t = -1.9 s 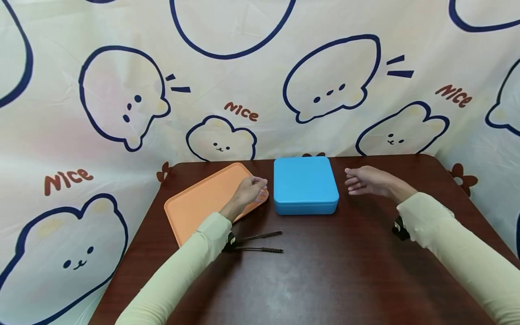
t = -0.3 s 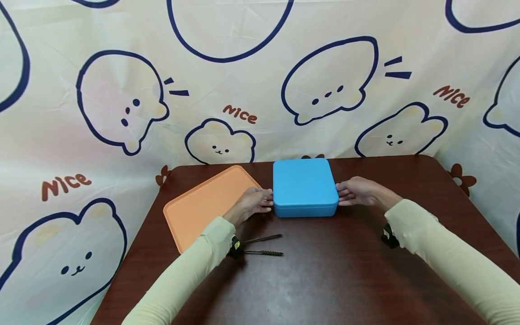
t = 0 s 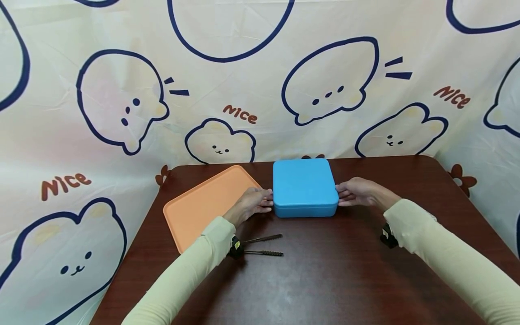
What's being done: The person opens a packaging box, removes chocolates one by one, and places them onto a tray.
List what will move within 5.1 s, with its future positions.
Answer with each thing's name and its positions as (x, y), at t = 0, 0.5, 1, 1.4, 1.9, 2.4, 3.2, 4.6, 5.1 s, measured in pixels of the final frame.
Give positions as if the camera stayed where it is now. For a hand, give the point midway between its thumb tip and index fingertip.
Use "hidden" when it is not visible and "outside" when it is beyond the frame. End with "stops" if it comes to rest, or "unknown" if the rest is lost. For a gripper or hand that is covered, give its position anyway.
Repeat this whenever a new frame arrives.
blue square box lid: (305, 181) (305, 181) (305, 182) (305, 182) (305, 182) (305, 181) (305, 180) (307, 172) (307, 169)
left hand: (268, 191) (267, 192) (269, 193) (270, 194) (269, 195) (269, 194) (269, 192) (269, 176) (269, 173)
right hand: (330, 189) (331, 189) (329, 188) (329, 188) (329, 188) (329, 187) (329, 185) (331, 165) (333, 161)

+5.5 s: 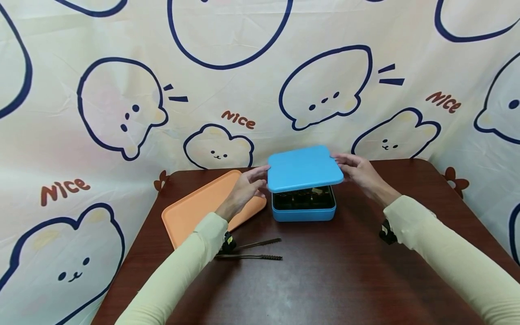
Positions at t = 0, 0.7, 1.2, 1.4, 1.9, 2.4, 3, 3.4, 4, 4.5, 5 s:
blue square box lid: (305, 168) (303, 157) (300, 164) (302, 166) (303, 170) (306, 178) (316, 184) (332, 177) (357, 176) (372, 185) (375, 198)
left hand: (264, 173) (262, 165) (262, 169) (263, 170) (265, 171) (267, 177) (268, 190) (258, 206) (247, 233) (243, 246) (240, 249)
right hand: (331, 159) (329, 156) (330, 156) (331, 157) (329, 162) (330, 168) (339, 173) (354, 171) (378, 173) (394, 181) (397, 189)

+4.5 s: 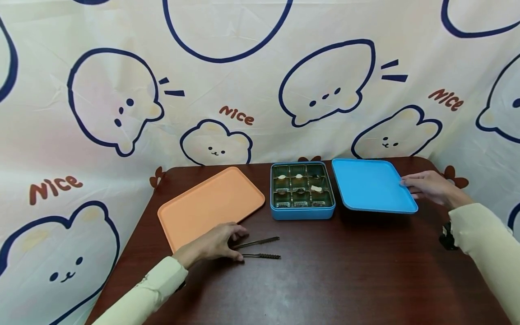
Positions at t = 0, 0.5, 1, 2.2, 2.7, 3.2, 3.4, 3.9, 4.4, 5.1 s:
blue square box lid: (372, 184) (375, 198) (375, 201) (377, 206) stops
metal tongs: (246, 249) (246, 250) (246, 249) (246, 246) (246, 239) (246, 229) (246, 223) (248, 212) (250, 200) (254, 183)
left hand: (241, 245) (238, 248) (238, 251) (238, 249) (238, 241) (236, 230) (236, 225) (236, 217) (238, 203) (244, 184)
right hand: (395, 180) (397, 188) (399, 192) (399, 200) (405, 191) (386, 176) (369, 174) (339, 175) (325, 176) (322, 179)

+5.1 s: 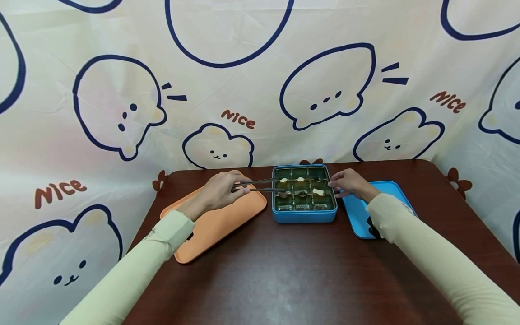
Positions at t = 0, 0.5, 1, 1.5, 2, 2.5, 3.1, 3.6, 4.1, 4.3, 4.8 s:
metal tongs: (256, 186) (260, 177) (264, 174) (266, 170) (268, 169) (270, 171) (273, 171) stops
left hand: (246, 187) (253, 178) (255, 174) (259, 173) (259, 174) (259, 174) (261, 174) stops

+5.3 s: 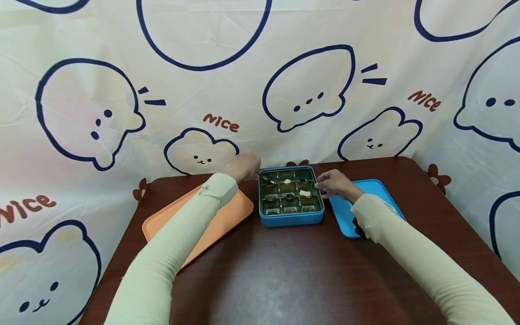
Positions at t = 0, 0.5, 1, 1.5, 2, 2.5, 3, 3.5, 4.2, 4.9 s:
metal tongs: (262, 176) (261, 176) (260, 175) (258, 174) (253, 171) (240, 168) (221, 174) (207, 179) (204, 182) (208, 172)
round white chocolate: (271, 182) (272, 182) (272, 182) (271, 180) (269, 177) (257, 175) (237, 179) (222, 184) (219, 187) (219, 188)
left hand: (250, 178) (250, 178) (248, 177) (245, 177) (241, 173) (227, 171) (208, 176) (195, 182) (193, 185) (200, 176)

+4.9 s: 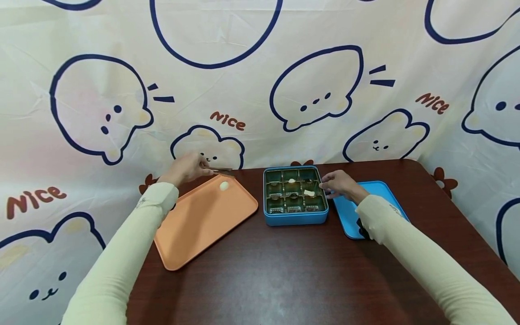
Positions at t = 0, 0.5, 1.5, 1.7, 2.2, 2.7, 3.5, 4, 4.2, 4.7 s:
metal tongs: (214, 170) (234, 163) (263, 164) (267, 165) (276, 169) (279, 172) stops
left hand: (205, 174) (222, 167) (255, 168) (258, 169) (266, 172) (269, 174) stops

